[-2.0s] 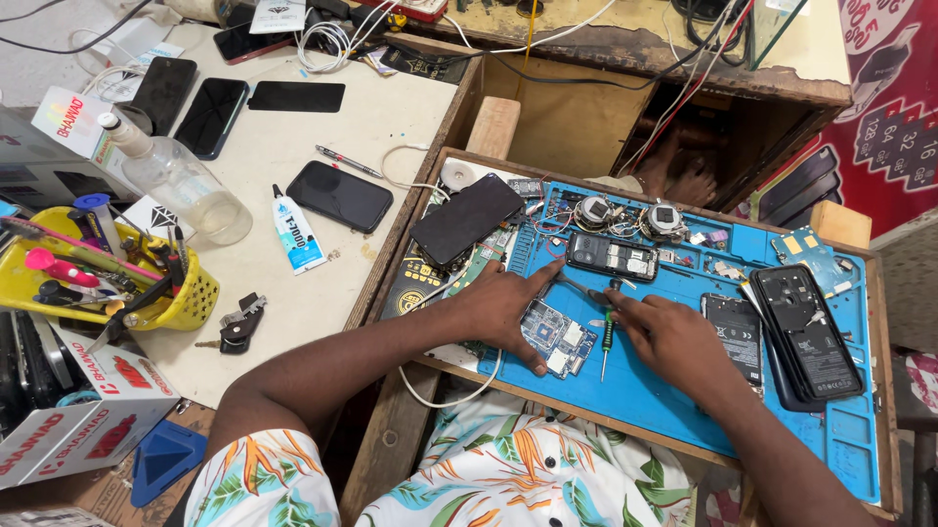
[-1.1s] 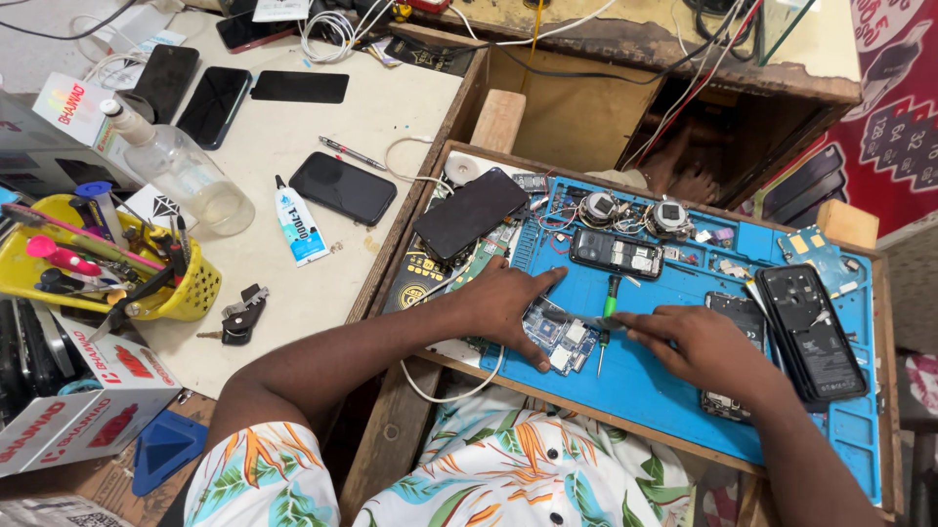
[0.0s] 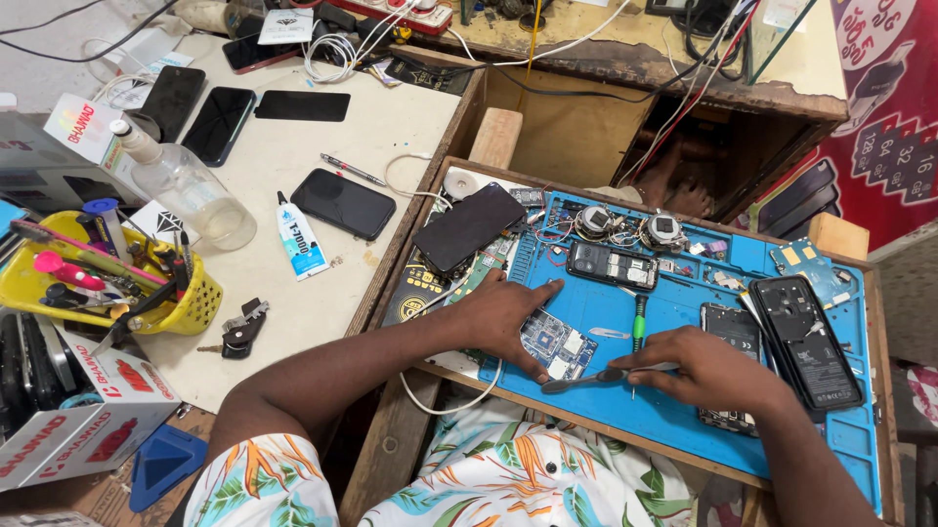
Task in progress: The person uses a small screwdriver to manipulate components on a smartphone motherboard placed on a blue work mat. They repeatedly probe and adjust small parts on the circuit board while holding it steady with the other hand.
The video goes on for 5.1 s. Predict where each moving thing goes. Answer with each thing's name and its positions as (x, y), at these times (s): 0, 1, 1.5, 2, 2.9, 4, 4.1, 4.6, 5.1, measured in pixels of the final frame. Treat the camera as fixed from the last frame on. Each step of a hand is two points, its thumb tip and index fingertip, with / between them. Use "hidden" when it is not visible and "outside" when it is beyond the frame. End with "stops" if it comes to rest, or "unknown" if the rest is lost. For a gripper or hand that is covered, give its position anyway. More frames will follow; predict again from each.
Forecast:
dark gray toothbrush: (607, 376) (646, 346) (602, 325) (589, 325) (573, 286) (593, 310) (586, 322) (584, 347) (572, 350)
blue phone motherboard: (558, 346) (559, 346) (559, 346) (560, 345) (541, 317) (553, 341) stops
left hand: (536, 389)/(554, 280) (539, 389)/(554, 279) (542, 387)/(551, 279) (542, 387)/(552, 280) (511, 351)/(536, 235) (509, 371)/(546, 272) stops
right hand: (633, 384)/(607, 364) (669, 359)/(665, 343) (642, 357)/(609, 325) (627, 352)/(593, 321) (615, 318)/(593, 296) (631, 347)/(597, 298) (627, 356)/(587, 314) (622, 371)/(584, 336) (615, 375)/(576, 341)

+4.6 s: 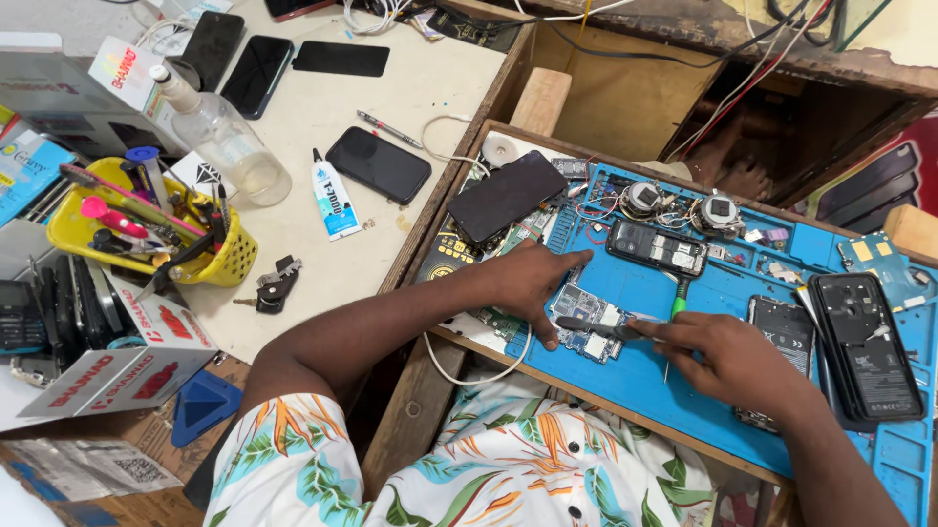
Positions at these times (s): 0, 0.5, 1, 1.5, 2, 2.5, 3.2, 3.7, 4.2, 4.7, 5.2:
dark gray toothbrush: (624, 332) (611, 334) (633, 334) (614, 338) (642, 353) (664, 346) (646, 336) (628, 314) (612, 311) (629, 293) (632, 285)
right hand: (665, 360)/(626, 321) (657, 364)/(617, 325) (667, 361)/(636, 328) (667, 369)/(618, 326) (679, 372)/(640, 343) (702, 366)/(667, 336) (686, 359)/(644, 326) (666, 344)/(635, 301) (652, 345)/(622, 297) (658, 328)/(639, 285) (656, 325)/(644, 281)

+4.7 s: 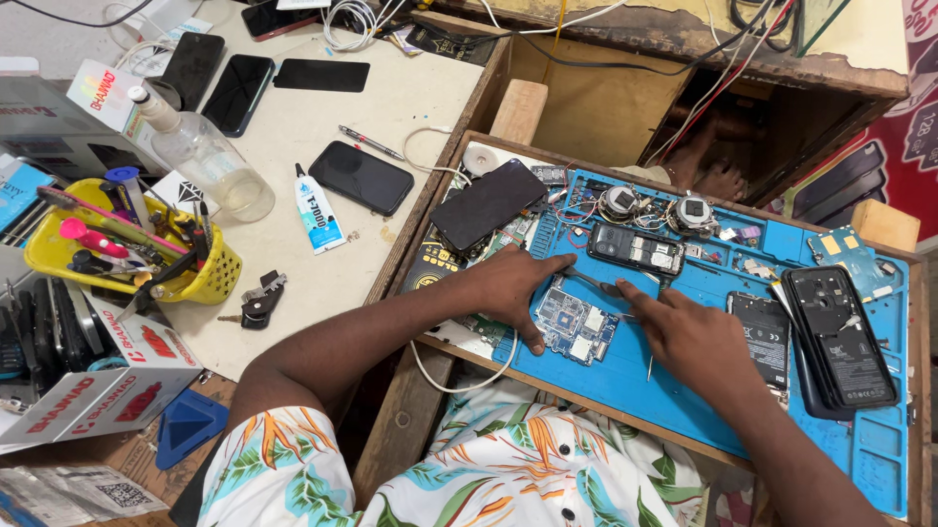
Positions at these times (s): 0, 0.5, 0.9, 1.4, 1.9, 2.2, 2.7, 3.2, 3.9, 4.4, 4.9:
left hand: (529, 357)/(568, 256) (530, 357)/(573, 241) (531, 355)/(574, 248) (531, 354)/(574, 238) (533, 355)/(573, 241) (534, 355)/(573, 246) (532, 355)/(570, 245) (533, 355)/(564, 245) (538, 361)/(593, 284) (535, 357)/(566, 248) (534, 355)/(570, 239)

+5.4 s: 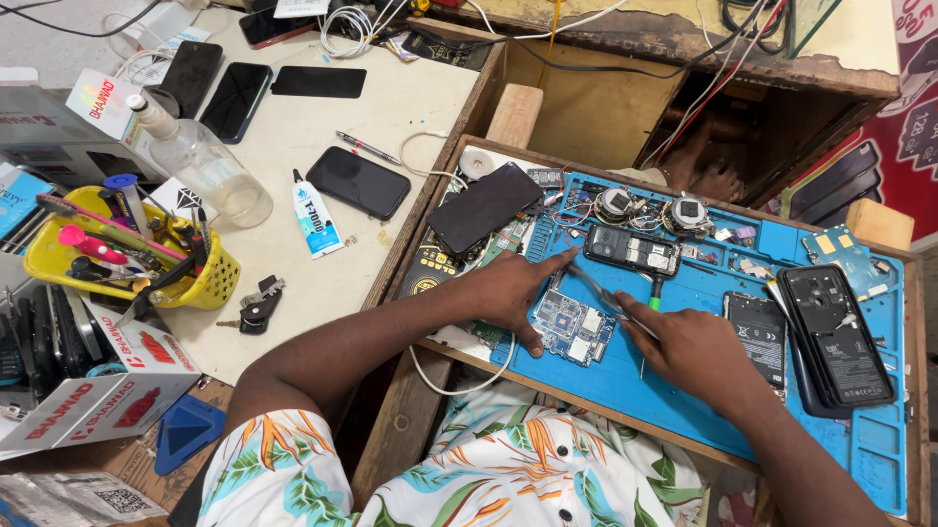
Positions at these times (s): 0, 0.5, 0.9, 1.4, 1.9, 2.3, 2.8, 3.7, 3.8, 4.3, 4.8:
dark gray toothbrush: (613, 303) (599, 342) (593, 343) (613, 345) (589, 343) (602, 347) (638, 353) (640, 341) (642, 329) (637, 351) (631, 354)
right hand: (627, 331)/(618, 293) (626, 367)/(599, 335) (621, 370)/(590, 336) (640, 363)/(605, 335) (625, 368)/(589, 332) (630, 369)/(596, 335) (659, 369)/(646, 342) (662, 347)/(659, 331) (667, 339)/(659, 324) (663, 357)/(668, 348) (657, 361)/(662, 348)

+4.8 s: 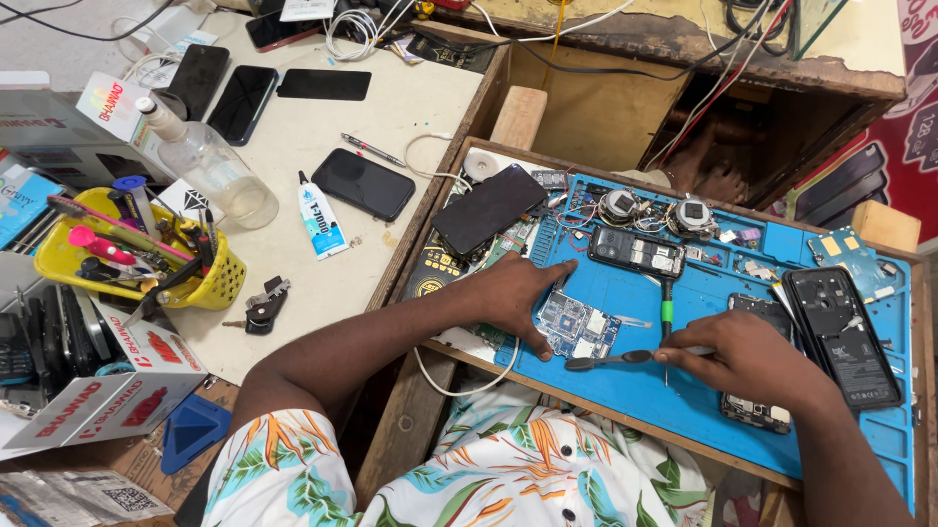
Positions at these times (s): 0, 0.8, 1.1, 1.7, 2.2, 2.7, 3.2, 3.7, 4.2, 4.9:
dark gray toothbrush: (636, 356) (627, 342) (620, 343) (601, 327) (598, 312) (596, 297) (606, 285) (611, 283) (605, 298) (602, 266)
left hand: (539, 365)/(570, 259) (539, 365)/(572, 259) (539, 366)/(569, 260) (538, 365)/(570, 260) (539, 364)/(572, 257) (536, 364)/(567, 263) (539, 364)/(569, 261) (539, 366)/(576, 252) (537, 362)/(579, 247) (537, 346)/(575, 223)
right hand: (662, 363)/(667, 349) (657, 353)/(655, 342) (651, 357)/(649, 346) (629, 342)/(631, 327) (620, 330)/(626, 316) (621, 314)/(617, 294) (643, 311)/(607, 280) (641, 307)/(610, 273) (638, 323)/(603, 293) (640, 297)/(610, 268)

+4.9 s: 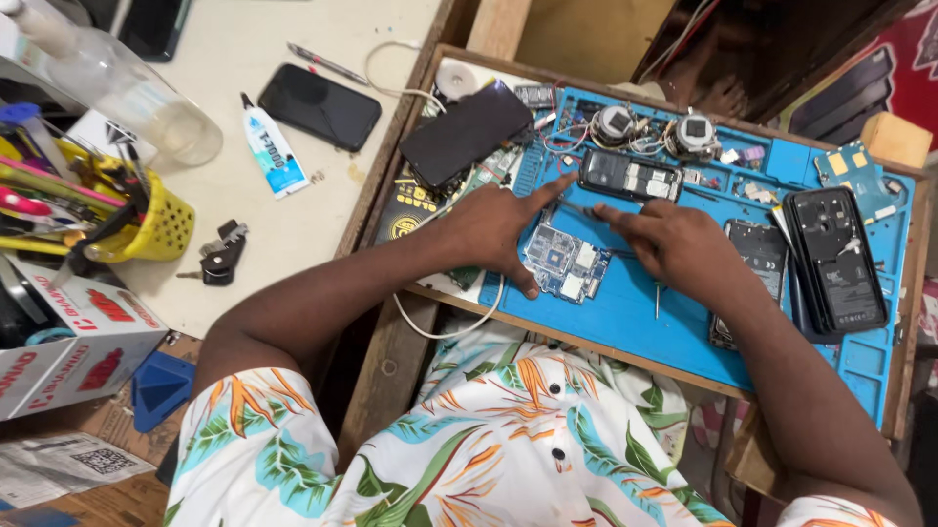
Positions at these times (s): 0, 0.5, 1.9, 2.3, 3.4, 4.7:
dark gray toothbrush: (595, 214) (621, 213) (609, 231) (611, 245) (615, 282) (601, 278)
left hand: (528, 298)/(568, 168) (532, 306)/(572, 173) (529, 312)/(555, 197) (530, 312)/(556, 196) (529, 313)/(552, 197) (526, 320)/(553, 201)
right hand: (634, 244)/(603, 215) (666, 248)/(629, 213) (657, 259)/(615, 229) (646, 263)/(617, 241) (645, 293)/(616, 276) (627, 288)/(613, 271)

